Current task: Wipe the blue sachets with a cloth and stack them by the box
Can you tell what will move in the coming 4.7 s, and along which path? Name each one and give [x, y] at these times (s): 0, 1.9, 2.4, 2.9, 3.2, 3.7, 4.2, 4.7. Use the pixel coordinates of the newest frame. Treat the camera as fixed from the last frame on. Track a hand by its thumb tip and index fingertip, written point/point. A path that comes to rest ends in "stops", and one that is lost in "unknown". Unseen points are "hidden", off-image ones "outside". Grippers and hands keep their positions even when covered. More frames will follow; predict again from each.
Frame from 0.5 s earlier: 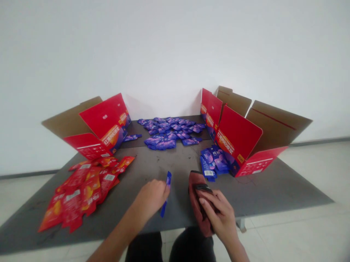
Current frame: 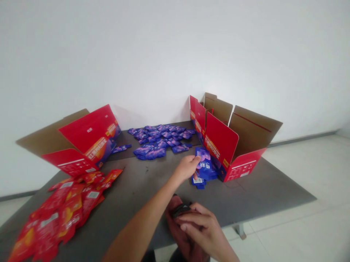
reddish-brown cloth with black trim: [180, 226] hidden hidden hidden [184, 230] [173, 201] [149, 184] [150, 184]
blue sachet: hidden hidden [158, 149] [149, 180] [152, 205] [148, 207] [150, 209] [151, 209]
left hand: [199, 156]/[201, 166] [173, 155]/[164, 150] [167, 156]/[165, 152] [139, 192]/[149, 182] [143, 231]/[149, 216] [154, 246]/[155, 226] [157, 247]/[156, 227] [159, 247]/[156, 226]

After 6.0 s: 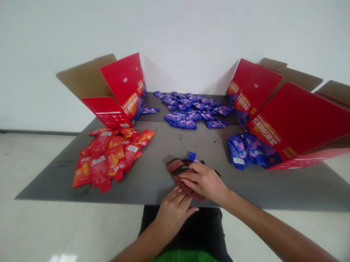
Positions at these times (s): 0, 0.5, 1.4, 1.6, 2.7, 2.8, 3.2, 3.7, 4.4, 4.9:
reddish-brown cloth with black trim: [186, 176] [186, 177] [190, 150] [186, 174] [215, 162] [223, 176] [228, 188] [229, 187] [184, 179] [179, 164]
blue sachet: [189, 171] [189, 172] [190, 175] [190, 172] [192, 172] [194, 173] [189, 173] [190, 173] [187, 175] [185, 179]
left hand: [199, 207]/[196, 195] [199, 207]/[195, 195] [199, 207]/[197, 192] [199, 208]/[195, 196] [199, 180]/[197, 174] [197, 165]/[194, 159] [199, 164]/[195, 151] [195, 182]/[201, 182] [188, 212]/[196, 202] [188, 209]/[195, 203]
right hand: [185, 175]/[181, 171] [185, 177]/[181, 174] [188, 151]/[185, 146] [184, 175]/[180, 171] [217, 160]/[213, 151] [224, 174]/[220, 164] [231, 188]/[229, 177] [231, 187]/[228, 177] [187, 183]/[182, 178] [181, 170]/[176, 165]

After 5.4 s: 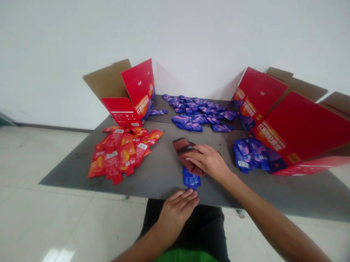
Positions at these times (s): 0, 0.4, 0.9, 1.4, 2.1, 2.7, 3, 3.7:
reddish-brown cloth with black trim: [188, 155] [190, 149] [191, 148] [194, 147] [187, 163] [208, 153] [226, 182] [230, 197]
blue sachet: [191, 175] [192, 174] [192, 173] [192, 174] [190, 178] [193, 172] [194, 169] [201, 158]
left hand: [194, 205]/[200, 201] [194, 205]/[200, 201] [194, 205]/[199, 201] [193, 204]/[199, 200] [195, 203]/[199, 201] [200, 193]/[198, 184] [203, 173]/[191, 161] [202, 148]/[196, 161]
right hand: [187, 161]/[184, 157] [189, 156]/[186, 153] [190, 154]/[187, 150] [192, 151]/[188, 147] [187, 165]/[182, 160] [208, 154]/[203, 147] [227, 180]/[224, 172] [231, 197]/[226, 191]

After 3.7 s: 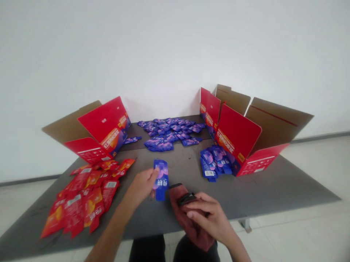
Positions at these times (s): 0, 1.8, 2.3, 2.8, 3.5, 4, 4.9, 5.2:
reddish-brown cloth with black trim: [188, 214] [178, 209] hidden hidden [191, 226] [172, 188] [156, 183] [150, 189]
blue sachet: [161, 179] [221, 157] stops
blue sachet: hidden [165, 144] [166, 144] [171, 172] [159, 197] stops
left hand: [161, 169]/[159, 183] [173, 147]/[168, 145] [177, 145]/[174, 142] [163, 170]/[167, 162] [153, 211]/[155, 194] [159, 237]/[162, 221] [160, 232]/[161, 217] [160, 232]/[160, 217]
right hand: [189, 214]/[184, 208] [194, 228]/[185, 225] unknown

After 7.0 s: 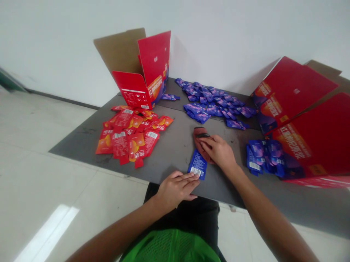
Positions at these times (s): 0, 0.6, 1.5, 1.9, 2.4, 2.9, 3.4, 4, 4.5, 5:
reddish-brown cloth with black trim: [203, 143] [206, 141] [201, 145] [195, 161] [228, 150] [236, 188] [238, 189] [232, 167] [212, 140] [209, 141]
blue sachet: [198, 164] [199, 165] [200, 164] [199, 162] [204, 163] [196, 164] [212, 163] [204, 164] stops
left hand: [199, 195]/[200, 183] [200, 195]/[200, 183] [201, 195]/[201, 183] [200, 194]/[199, 184] [207, 190]/[205, 175] [208, 160]/[202, 145] [213, 175]/[213, 175] [199, 201]/[202, 187] [197, 194]/[202, 186] [198, 195]/[202, 187]
right hand: [203, 146]/[200, 142] [204, 141]/[201, 137] [199, 147]/[196, 142] [195, 160]/[190, 156] [230, 149]/[224, 140] [239, 189]/[236, 178] [241, 188]/[238, 178] [231, 172]/[226, 162] [210, 144]/[206, 138] [207, 145]/[204, 141]

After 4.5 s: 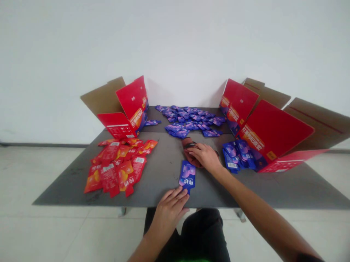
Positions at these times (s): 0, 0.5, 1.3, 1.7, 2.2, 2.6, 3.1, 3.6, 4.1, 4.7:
reddish-brown cloth with black trim: [191, 151] [189, 153] [183, 180] [187, 162] [188, 159] [187, 156] [214, 184] [218, 189] [216, 195] [217, 194]
blue sachet: [188, 175] [187, 175] [187, 175] [187, 180] [187, 178] [187, 177] [190, 173] [191, 163] [219, 145] [244, 145]
left hand: [188, 205]/[191, 196] [189, 205]/[191, 197] [189, 207]/[190, 198] [189, 207]/[190, 198] [190, 207]/[190, 198] [190, 206]/[190, 198] [190, 179]/[185, 167] [190, 171]/[188, 173] [217, 138]/[215, 147] [246, 143]/[242, 150]
right hand: [190, 154]/[186, 151] [188, 156]/[186, 153] [183, 178]/[179, 174] [185, 164]/[182, 159] [187, 161]/[183, 156] [187, 158]/[184, 155] [216, 181]/[211, 172] [219, 186]/[213, 177] [218, 194]/[211, 188] [214, 196]/[208, 189]

